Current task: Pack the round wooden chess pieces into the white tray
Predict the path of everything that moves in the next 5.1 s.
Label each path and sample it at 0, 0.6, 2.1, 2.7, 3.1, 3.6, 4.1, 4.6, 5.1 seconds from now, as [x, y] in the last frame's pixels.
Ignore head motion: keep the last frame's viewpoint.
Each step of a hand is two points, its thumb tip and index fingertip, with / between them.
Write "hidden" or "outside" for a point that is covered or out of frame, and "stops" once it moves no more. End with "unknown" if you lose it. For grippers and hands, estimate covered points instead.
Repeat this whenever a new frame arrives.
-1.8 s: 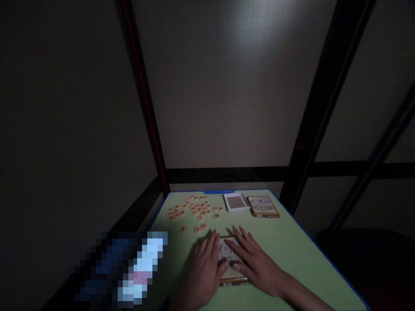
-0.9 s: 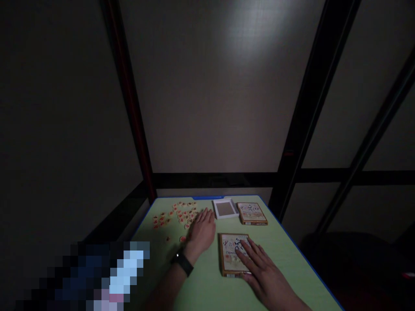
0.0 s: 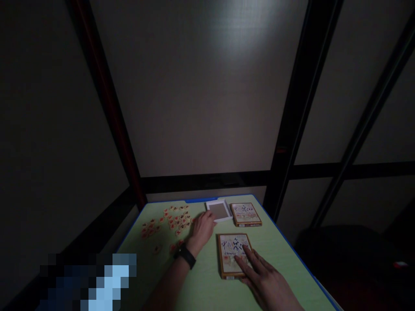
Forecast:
white cardboard tray: [219, 211] [205, 219] [218, 254] [210, 257] stops
printed Chinese chess box: [235, 255] [216, 231] [215, 211] stops
bunch of round wooden chess pieces: [169, 223] [169, 223] [161, 222] [161, 221] [168, 224] [174, 228] [172, 229] [173, 229] [162, 230]
left hand: [214, 223]/[215, 223] [192, 238]/[195, 243] [191, 220]/[192, 211] [190, 216]/[188, 209] [173, 241]/[167, 229] [165, 226]/[162, 219] unknown
right hand: [244, 278]/[235, 259] [219, 242]/[215, 229] [228, 277]/[219, 254] [227, 268]/[217, 249] [171, 207]/[171, 204] [166, 215]/[163, 216] [176, 214]/[173, 215] [180, 218]/[175, 215] [224, 248]/[219, 235]

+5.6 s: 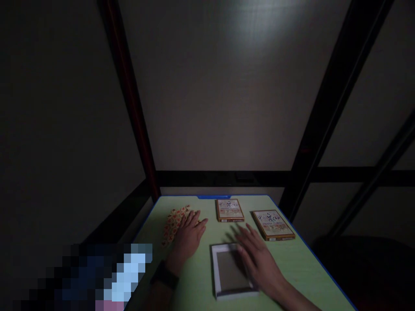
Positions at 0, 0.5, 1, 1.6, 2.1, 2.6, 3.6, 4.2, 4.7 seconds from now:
white cardboard tray: [232, 270] [232, 270] [222, 263] [212, 261] [213, 256] stops
printed Chinese chess box lid: [272, 225] [274, 239] [274, 252] stops
left hand: [203, 227]/[207, 220] [222, 247]/[224, 249] [212, 238]/[215, 245] [207, 230]/[209, 236] [226, 267]/[223, 270] [233, 280]/[230, 276] [233, 279]/[230, 276] [231, 277]/[230, 276] [201, 218]/[206, 225]
right hand: [239, 248]/[234, 236] [263, 251]/[261, 234] [240, 287]/[230, 272] [228, 263]/[220, 255] [204, 209]/[199, 213] [196, 218]/[196, 217] [199, 217]/[194, 221] [193, 222]/[188, 218] [212, 224]/[209, 217]

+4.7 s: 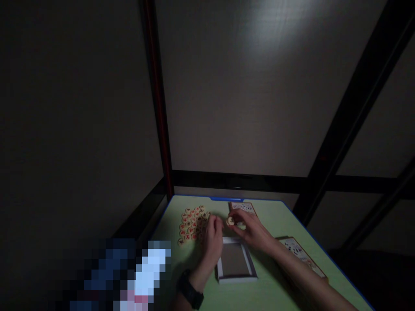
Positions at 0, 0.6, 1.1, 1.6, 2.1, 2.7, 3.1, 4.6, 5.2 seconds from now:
round wooden chess piece: [230, 221] [229, 227] [225, 238] [219, 245] [217, 243] [218, 244] [218, 244] hidden hidden
round wooden chess piece: hidden [225, 226] [213, 215] [215, 220] [216, 222] [222, 228] [218, 239] [219, 241] hidden
left hand: [219, 219]/[223, 227] [228, 220]/[226, 223] [214, 213]/[212, 215] [218, 214]/[213, 220] [219, 216]/[215, 220] [227, 221]/[221, 227] [211, 221]/[215, 230] [212, 226]/[215, 231] [223, 241]/[222, 237]
right hand: [231, 226]/[228, 219] [232, 232]/[226, 224] [229, 244]/[223, 240] [222, 248]/[218, 248] [221, 245]/[218, 244] [224, 232]/[220, 228] [221, 246]/[217, 239] [230, 246]/[217, 232] [228, 217]/[221, 217]

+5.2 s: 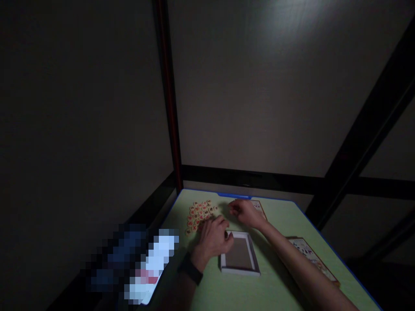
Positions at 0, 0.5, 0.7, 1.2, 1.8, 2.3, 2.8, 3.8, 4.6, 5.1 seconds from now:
round wooden chess piece: hidden hidden hidden hidden hidden [232, 217] [234, 220] [235, 222] [232, 232] [230, 238]
round wooden chess piece: hidden hidden hidden hidden hidden hidden [228, 219] [229, 221] [224, 235] [225, 236]
left hand: [229, 234]/[227, 231] [228, 233]/[228, 234] [231, 236]/[232, 237] [227, 236]/[226, 237] [216, 220]/[219, 224] [230, 217]/[230, 215] [228, 215]/[230, 216] [230, 221]/[227, 216] [223, 239]/[229, 233] [224, 240]/[228, 240]
right hand: [234, 213]/[228, 212] [212, 203]/[208, 204] [212, 202]/[208, 203] [191, 209]/[189, 211] [197, 198]/[192, 198] [232, 220]/[227, 216] [233, 223]/[230, 212] [236, 225]/[231, 218] [235, 239]/[230, 238] [235, 241]/[229, 237]

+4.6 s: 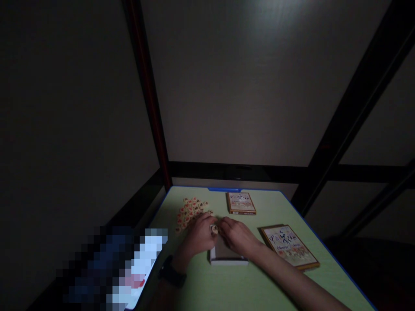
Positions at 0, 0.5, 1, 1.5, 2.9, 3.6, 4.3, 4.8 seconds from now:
left hand: [212, 234]/[218, 227] [213, 234]/[218, 234] [215, 233]/[219, 232] [215, 234]/[220, 231] [214, 235]/[216, 231] [220, 245]/[221, 244] [231, 257]/[229, 261] [207, 207]/[206, 217]
right hand: [225, 232]/[220, 231] [225, 234]/[219, 231] [224, 234]/[216, 230] [226, 234]/[216, 228] [202, 201]/[199, 202] [204, 202]/[198, 202] [198, 220]/[195, 217] [219, 222]/[211, 216]

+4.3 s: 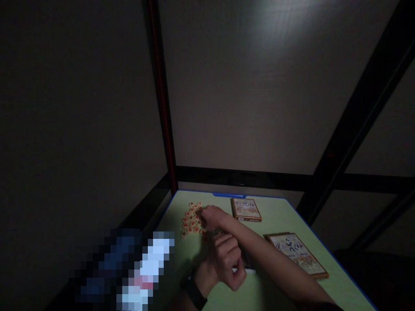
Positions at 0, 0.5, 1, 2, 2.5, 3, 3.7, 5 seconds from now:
round wooden chess piece: hidden [223, 222] [232, 224] [222, 247] [221, 245] [221, 245] hidden hidden
round wooden chess piece: hidden hidden [225, 227] [218, 220] [219, 221] [224, 228] [221, 240] [222, 242]
left hand: [238, 263]/[235, 267] [214, 211]/[213, 221] [228, 221]/[227, 226] [218, 214]/[217, 217] [220, 216]/[219, 218] [226, 220]/[225, 222] [218, 224]/[223, 232] [214, 219]/[219, 226]
right hand: [204, 224]/[201, 221] [226, 227]/[217, 221] [233, 229]/[229, 220] [224, 254]/[219, 247] [224, 247]/[221, 245] [226, 232]/[223, 225] [226, 249]/[219, 243] [237, 240]/[232, 236]

